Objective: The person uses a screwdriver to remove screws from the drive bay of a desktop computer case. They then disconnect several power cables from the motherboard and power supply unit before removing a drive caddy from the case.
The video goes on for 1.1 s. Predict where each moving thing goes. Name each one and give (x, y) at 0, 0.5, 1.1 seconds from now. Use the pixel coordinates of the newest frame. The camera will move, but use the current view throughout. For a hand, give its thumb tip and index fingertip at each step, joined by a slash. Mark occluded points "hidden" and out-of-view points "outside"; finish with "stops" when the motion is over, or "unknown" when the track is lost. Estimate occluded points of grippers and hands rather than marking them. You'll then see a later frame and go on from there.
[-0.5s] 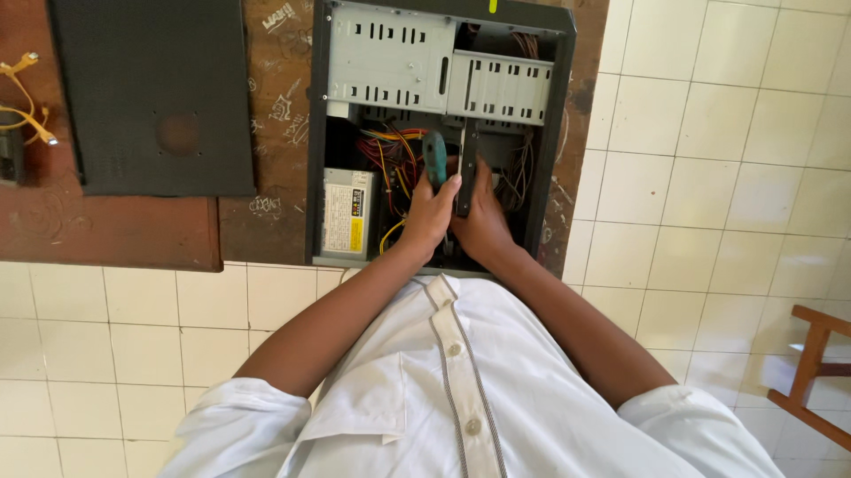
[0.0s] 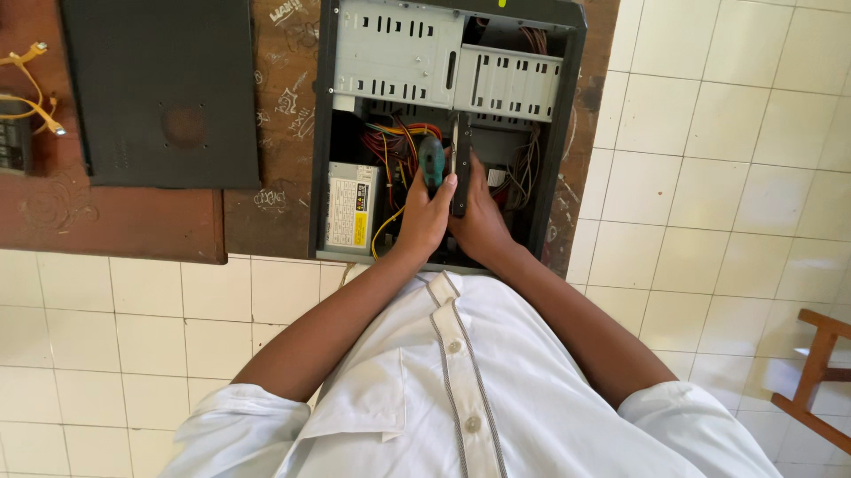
green-handled screwdriver: (432, 161) (435, 160) (413, 130)
black hard drive: (461, 165) (461, 160) (463, 131)
left hand: (451, 170)/(440, 148) (456, 167)/(446, 144) (443, 138)/(435, 119)
right hand: (440, 207)/(466, 145) (439, 203)/(465, 138) (462, 165)/(474, 120)

